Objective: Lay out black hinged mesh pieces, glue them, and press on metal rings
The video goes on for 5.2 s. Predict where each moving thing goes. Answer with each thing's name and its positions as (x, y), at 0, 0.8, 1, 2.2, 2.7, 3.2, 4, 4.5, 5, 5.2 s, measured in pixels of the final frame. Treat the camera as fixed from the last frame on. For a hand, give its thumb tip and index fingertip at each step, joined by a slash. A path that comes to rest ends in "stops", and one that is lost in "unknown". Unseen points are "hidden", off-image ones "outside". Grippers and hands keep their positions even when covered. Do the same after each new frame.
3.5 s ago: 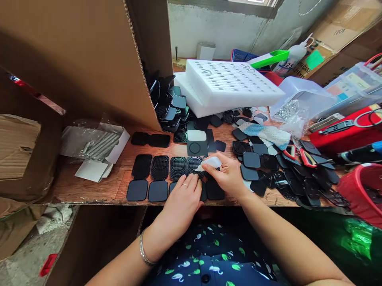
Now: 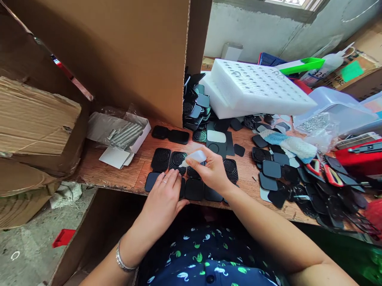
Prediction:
small white glue bottle: (196, 157) (197, 142) (191, 142) (171, 150) (176, 136) (182, 137) (165, 147) (151, 135) stops
white foam tray of rings: (261, 87) (261, 87) (261, 87) (261, 87) (261, 87) (261, 87) (261, 87) (261, 87) (261, 88) (273, 96)
left hand: (183, 197)/(181, 177) (182, 197)/(181, 177) (183, 196)/(182, 177) (171, 188)/(165, 170) (172, 188)/(164, 170) (170, 188)/(165, 171) (177, 150)/(173, 143) (157, 137)/(153, 137) (174, 139)/(160, 118) (194, 149)/(189, 130)
right hand: (186, 159)/(190, 161) (187, 143)/(194, 147) (181, 143)/(188, 146) (160, 153)/(167, 157) (165, 136)/(173, 139) (173, 135)/(180, 137) (234, 181)/(224, 172) (287, 179)/(274, 177) (299, 80)/(292, 88) (298, 106)/(296, 110)

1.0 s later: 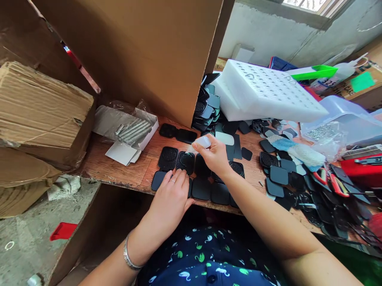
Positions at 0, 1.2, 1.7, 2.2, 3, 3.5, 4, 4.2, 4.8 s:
small white glue bottle: (202, 143) (181, 150) (186, 136) (193, 137) (176, 146) (159, 133) stops
white foam tray of rings: (273, 90) (273, 90) (273, 90) (273, 90) (273, 90) (273, 90) (273, 93) (284, 101) (288, 122)
left hand: (190, 197)/(190, 178) (178, 188)/(173, 170) (179, 189)/(172, 170) (177, 188)/(172, 170) (190, 151)/(185, 143) (168, 135)/(164, 135) (190, 140)/(176, 117) (209, 151)/(205, 132) (248, 153)/(264, 136)
right hand: (192, 143)/(199, 147) (171, 152)/(177, 157) (176, 135)/(183, 138) (185, 135)/(190, 138) (249, 186)/(236, 176) (302, 187)/(286, 185) (316, 87)/(307, 95) (313, 113)/(310, 117) (313, 158)/(305, 161)

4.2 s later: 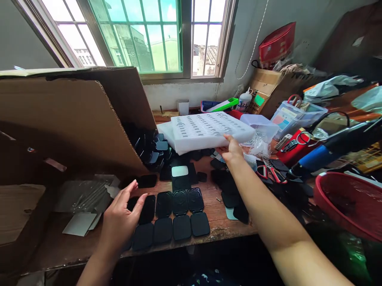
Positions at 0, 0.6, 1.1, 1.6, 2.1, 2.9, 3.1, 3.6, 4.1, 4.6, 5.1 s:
white foam tray of rings: (212, 130) (215, 144) stops
metal ring: hidden hidden hidden hidden hidden hidden (207, 162) (178, 197) stops
metal ring: hidden hidden hidden hidden hidden hidden hidden hidden hidden (192, 157) (161, 199)
left hand: (144, 194)/(139, 180) (193, 179)/(199, 162) (192, 189)/(195, 173) (186, 196)/(195, 190) (184, 207)/(193, 202) (190, 184)/(198, 172) (183, 183)/(193, 171) (166, 214)/(177, 203) (168, 213)/(179, 205) (148, 222)/(159, 212) (151, 224)/(162, 214)
right hand: (222, 136)/(223, 138) (230, 167)/(231, 171) (221, 162)/(218, 165) (204, 200)/(198, 198) (199, 201)/(194, 199) (207, 164)/(207, 167) (207, 164)/(205, 167) (183, 201)/(181, 202) (192, 169)/(189, 170) (195, 157)/(192, 155) (167, 203)/(164, 202)

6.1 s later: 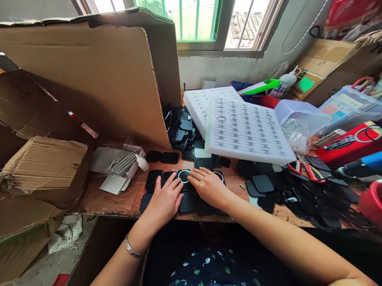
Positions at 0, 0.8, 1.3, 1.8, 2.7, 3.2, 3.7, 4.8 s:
metal ring: hidden (187, 153) (168, 179) stops
black adhesive cover with circle: (203, 163) (203, 163) (203, 163) (203, 163) (203, 163) (203, 163) (203, 163) (232, 212)
black and white backing sheet: (202, 153) (202, 153) (202, 153) (202, 153) (202, 153) (202, 153) (202, 153) (217, 214)
left hand: (178, 193)/(185, 186) (162, 195)/(167, 188) (160, 194)/(167, 187) (165, 193)/(171, 185) (146, 189)/(150, 178) (147, 189)/(153, 181) (188, 166)/(189, 163) (239, 234)/(237, 240)
right hand: (194, 180)/(188, 178) (197, 157)/(193, 158) (172, 184)/(171, 182) (216, 154)/(212, 151) (157, 180)/(157, 182) (159, 183)/(155, 181) (208, 169)/(209, 162) (253, 210)/(248, 219)

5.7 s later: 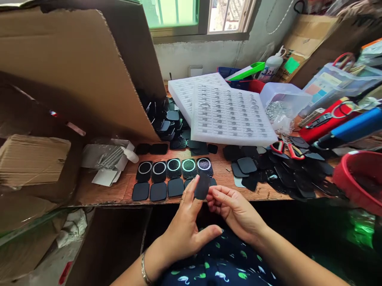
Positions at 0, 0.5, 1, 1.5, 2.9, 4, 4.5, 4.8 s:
black hinged mesh piece: (143, 182) (142, 183) (137, 185) (183, 221) (183, 222) (175, 212) (132, 174) (140, 171)
black adhesive cover with circle: (202, 187) (184, 160) (184, 166) (193, 199) (192, 198) (180, 191) (132, 169) (141, 169)
left hand: (218, 228)/(210, 185) (146, 182)/(138, 180) (142, 184)/(137, 175) (189, 217)/(194, 212) (190, 208)/(193, 210) (182, 201)/(185, 204) (135, 183)/(139, 177) (142, 179)/(136, 171)
right hand: (213, 189)/(209, 191) (191, 164)/(196, 165) (192, 170)/(197, 168) (194, 191)/(203, 189) (194, 192)/(203, 190) (184, 199)/(181, 174) (184, 195)/(173, 175) (187, 199)/(177, 183)

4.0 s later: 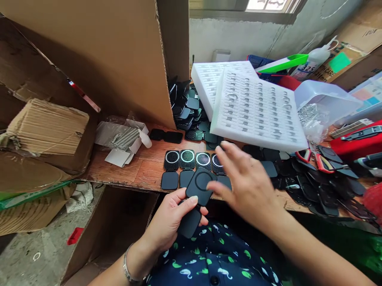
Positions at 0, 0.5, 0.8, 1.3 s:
black hinged mesh piece: (194, 207) (146, 159) (153, 157) (152, 154)
black adhesive cover with circle: (201, 186) (148, 153) (155, 154) (152, 152)
left hand: (204, 198)/(203, 200) (150, 168)/(153, 163) (156, 165)/(149, 156) (164, 164)/(166, 151)
right hand: (205, 195)/(204, 168) (202, 190)/(192, 167) (204, 194)/(194, 175) (196, 201)/(186, 185)

